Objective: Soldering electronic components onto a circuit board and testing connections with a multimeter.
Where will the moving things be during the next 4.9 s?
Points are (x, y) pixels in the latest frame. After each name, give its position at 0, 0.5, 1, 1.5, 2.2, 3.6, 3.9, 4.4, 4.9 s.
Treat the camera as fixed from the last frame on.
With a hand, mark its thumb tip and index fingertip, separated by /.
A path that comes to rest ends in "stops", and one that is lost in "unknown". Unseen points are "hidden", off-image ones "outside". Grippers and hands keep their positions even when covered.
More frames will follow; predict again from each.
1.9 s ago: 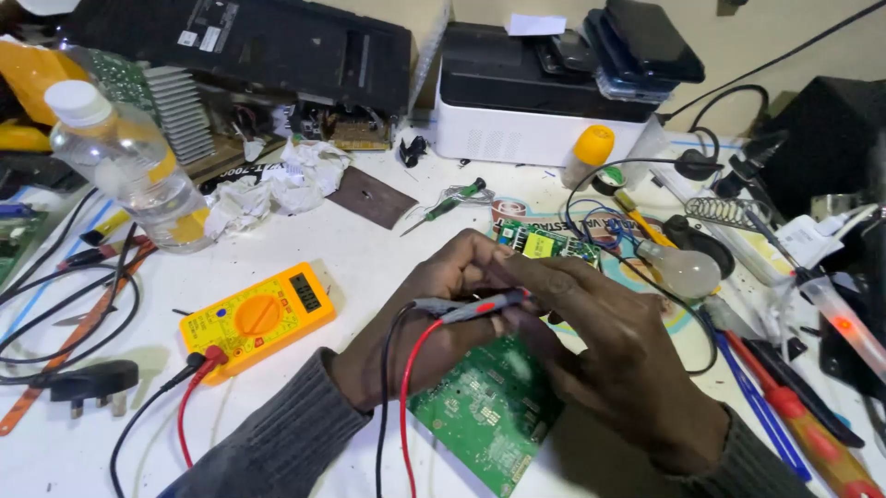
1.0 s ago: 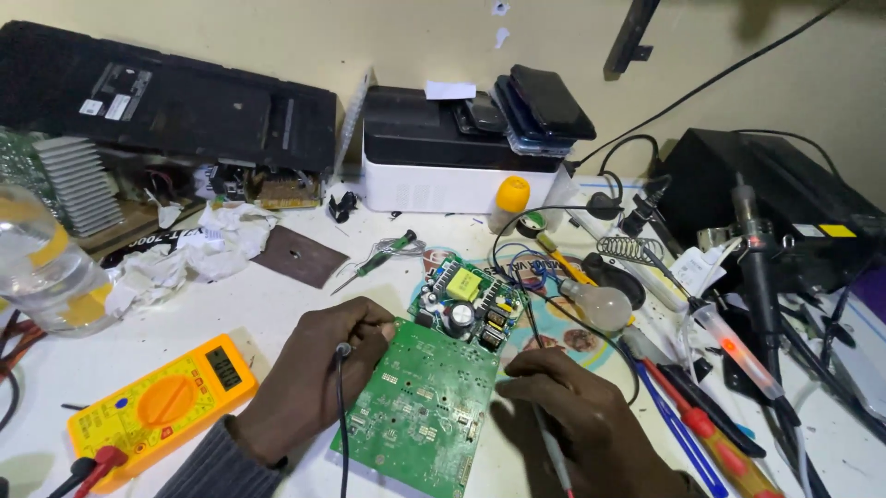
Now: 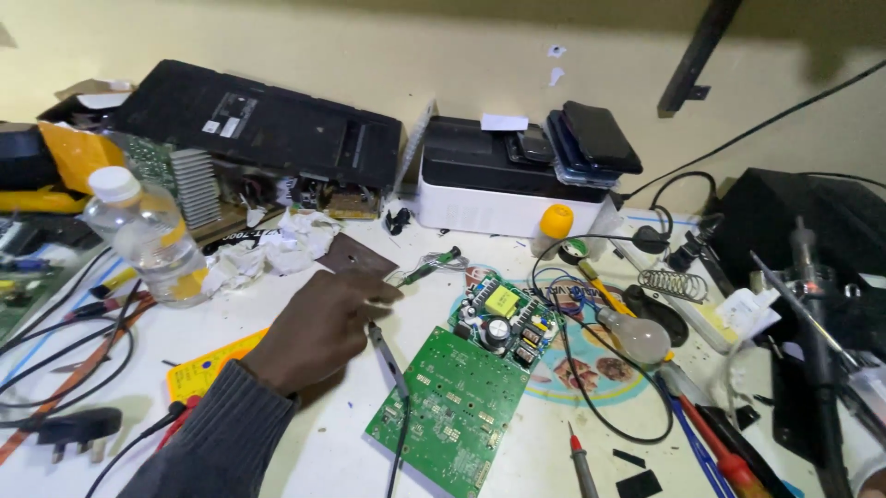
soldering iron with glowing handle: (861, 380) (630, 315) (612, 332) (629, 325) (649, 321) (644, 329) (641, 327) (597, 335) (603, 353)
brown and teal sandpaper piece: (357, 257) (359, 245) (361, 233) (440, 270) (448, 281) (349, 270) stops
coil of solder wire: (443, 261) (443, 261) (443, 261) (443, 261) (443, 261) (443, 261) (444, 258) (471, 288) (493, 379)
left hand: (354, 327)/(401, 301) (370, 258)/(340, 237) (343, 255)/(334, 238) (443, 304)/(443, 276) (444, 308)/(460, 280) (430, 273)/(448, 258) (433, 258)/(431, 270) (500, 312)/(502, 260) (519, 370)/(527, 349)
right hand: (855, 381)/(826, 359) (646, 285)/(677, 302) (615, 302)/(595, 301) (604, 320)/(602, 308) (619, 311)/(623, 298) (612, 310)/(613, 305) (612, 311)/(609, 304) (534, 349)/(563, 295) (535, 359)/(569, 323)

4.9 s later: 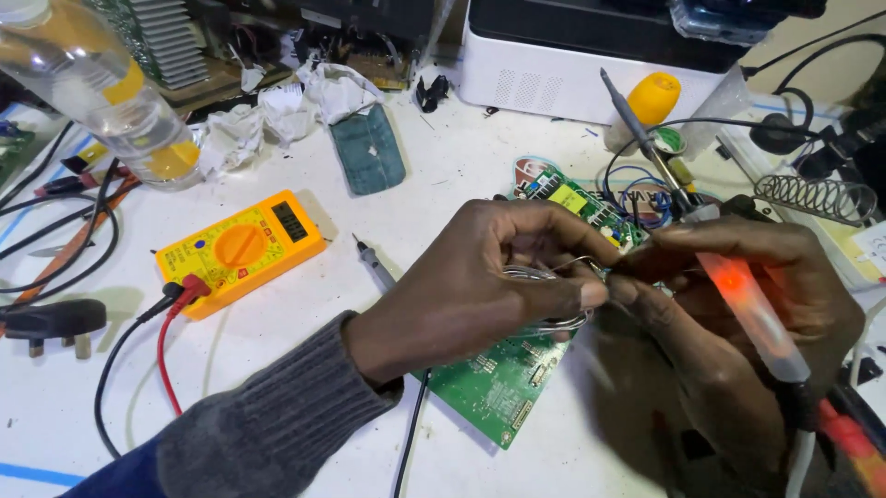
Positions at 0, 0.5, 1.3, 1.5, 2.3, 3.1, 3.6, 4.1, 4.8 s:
soldering iron with glowing handle: (731, 281) (720, 302) (746, 290) (750, 268) outside outside (633, 262) (608, 246) (727, 293)
coil of solder wire: (547, 297) (541, 301) (530, 283) (523, 278) (427, 188) (421, 180) (518, 291) (514, 265) (487, 229)
left hand: (605, 296)/(615, 266) (615, 276)/(596, 315) (615, 275)/(608, 297) (608, 277)/(603, 291) (509, 156)/(506, 189) (513, 155)/(500, 189) (623, 308)/(590, 278) (622, 280)/(575, 244) (565, 243)/(551, 251)
right hand: (618, 280)/(683, 233) (630, 303)/(644, 272) (646, 288)/(689, 246) (653, 283)/(682, 236) (783, 217)/(825, 181) outside (652, 280)/(621, 172) (610, 307)/(601, 202) (602, 305)/(662, 233)

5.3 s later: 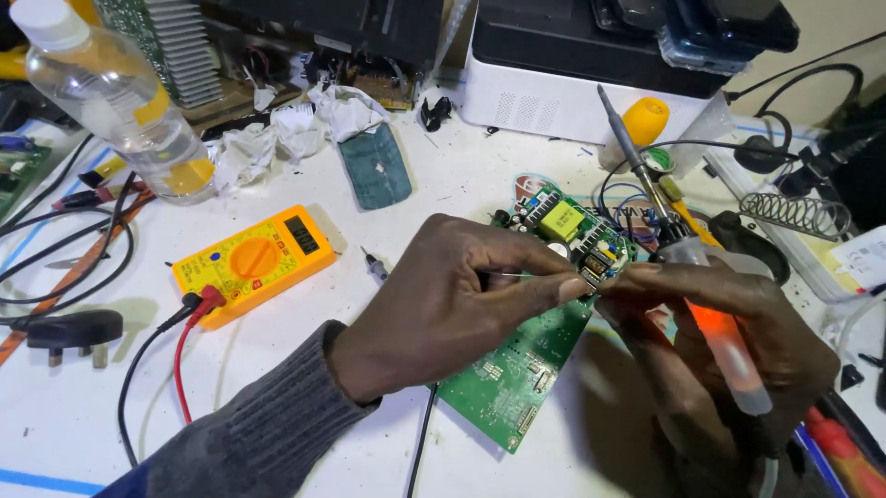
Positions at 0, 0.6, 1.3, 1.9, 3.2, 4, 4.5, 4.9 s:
soldering iron with glowing handle: (712, 321) (707, 317) (614, 413) (677, 359) (742, 284) (796, 231) (828, 346) (827, 347)
coil of solder wire: (498, 277) (474, 281) (396, 264) (398, 257) hidden hidden hidden hidden
large green circuit board: (512, 371) (512, 371) (504, 320) (517, 337) stops
left hand: (584, 286)/(591, 295) (552, 292)/(549, 309) (433, 282)/(404, 301) (472, 277)/(479, 281) unknown
right hand: (618, 307)/(643, 268) (640, 322)/(633, 268) (562, 488)/(573, 381) (596, 369)/(602, 294) (688, 275)/(679, 245) (772, 253)/(802, 193) (792, 339)/(784, 327) (784, 321)/(768, 325)

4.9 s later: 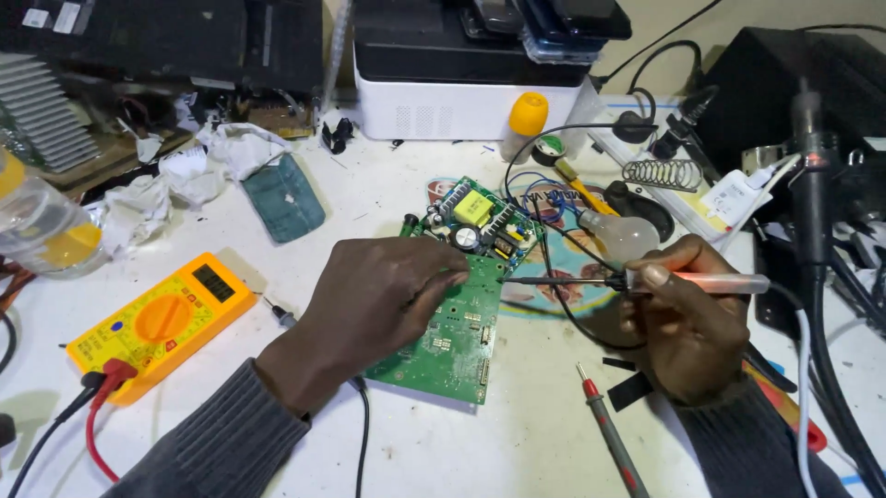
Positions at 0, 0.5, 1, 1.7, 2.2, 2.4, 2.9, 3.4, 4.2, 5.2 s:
soldering iron with glowing handle: (688, 282) (684, 280) (684, 282) (705, 243) (668, 225) (672, 223) (673, 224) (728, 208) (691, 283) (707, 291)
large green circuit board: (450, 336) (450, 336) (450, 336) (450, 336) (450, 336) (450, 336) (450, 336) (450, 336) (450, 336) (403, 312)
left hand: (460, 276)/(466, 270) (430, 290)/(469, 282) (425, 297)/(469, 283) (425, 296)/(457, 291) (426, 306)/(464, 284) (431, 305)/(462, 288) (428, 300)/(458, 292) (429, 248)/(444, 246) (451, 301)/(440, 303) (417, 369)/(383, 411)
right hand: (653, 267)/(645, 274) (654, 264)/(656, 276) (647, 264)/(660, 278) (658, 221)/(668, 237) (629, 205)/(645, 228) (632, 205)/(647, 230) (632, 205)/(647, 231) (711, 175)/(657, 156) (655, 291)/(612, 248) (680, 295)/(635, 251)

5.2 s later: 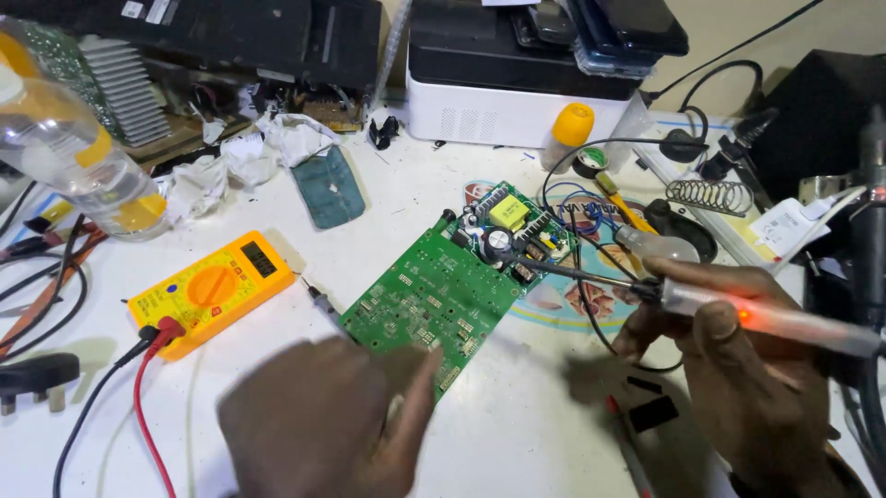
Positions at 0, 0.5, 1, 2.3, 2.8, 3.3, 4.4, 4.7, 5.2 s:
soldering iron with glowing handle: (743, 315) (693, 309) (687, 314) (675, 317) (678, 317) (720, 337) (703, 372) (684, 384) (658, 390)
coil of solder wire: hidden (387, 408) (392, 427) (395, 411) (399, 421) (347, 431) (300, 406) stops
left hand: (437, 359)/(401, 397) (475, 368)/(475, 410) (487, 375)/(481, 397) (475, 359)/(476, 414) (476, 387)/(472, 394) (452, 428)/(437, 420) (434, 374)/(384, 352) (434, 381)/(384, 358) (435, 383)/(387, 355)
right hand: (715, 316)/(671, 267) (663, 304)/(637, 303) (660, 312)/(642, 315) (646, 314)/(627, 312) (641, 318)/(628, 313) (684, 340)/(657, 322) (661, 358)/(641, 340) (632, 370)/(603, 354) (621, 387)/(589, 350)

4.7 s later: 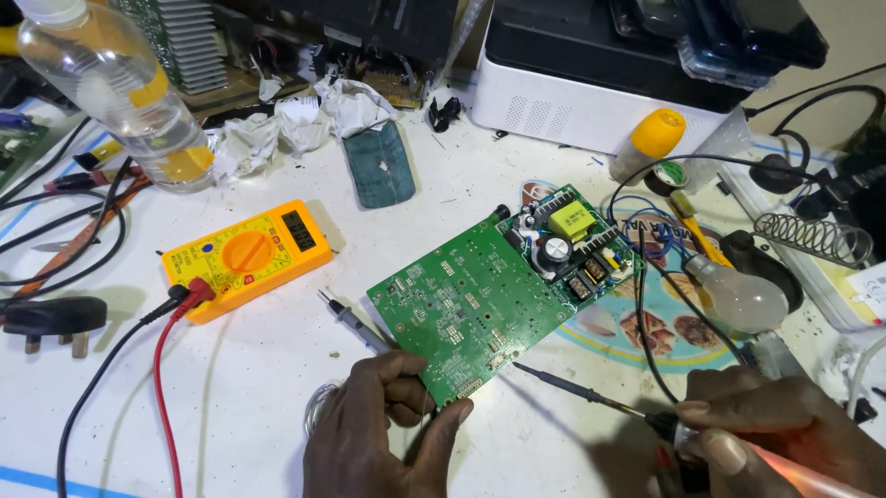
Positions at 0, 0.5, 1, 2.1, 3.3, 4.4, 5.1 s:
soldering iron with glowing handle: (773, 463) (742, 467) (729, 475) (731, 483) (742, 479) (755, 465) (750, 467)
coil of solder wire: (323, 408) (323, 408) (323, 408) (323, 408) (372, 406) hidden hidden
left hand: (469, 401)/(419, 366) (469, 402)/(421, 363) (469, 401)/(422, 363) (466, 402)/(424, 359) (491, 418)/(474, 453) (501, 396)/(481, 417) (502, 392)/(481, 417)
right hand: (705, 433)/(668, 405) (691, 452)/(656, 400) (680, 461)/(651, 413) (688, 475)/(647, 417) (682, 448)/(658, 401) (699, 441)/(678, 413) (690, 437)/(644, 403)

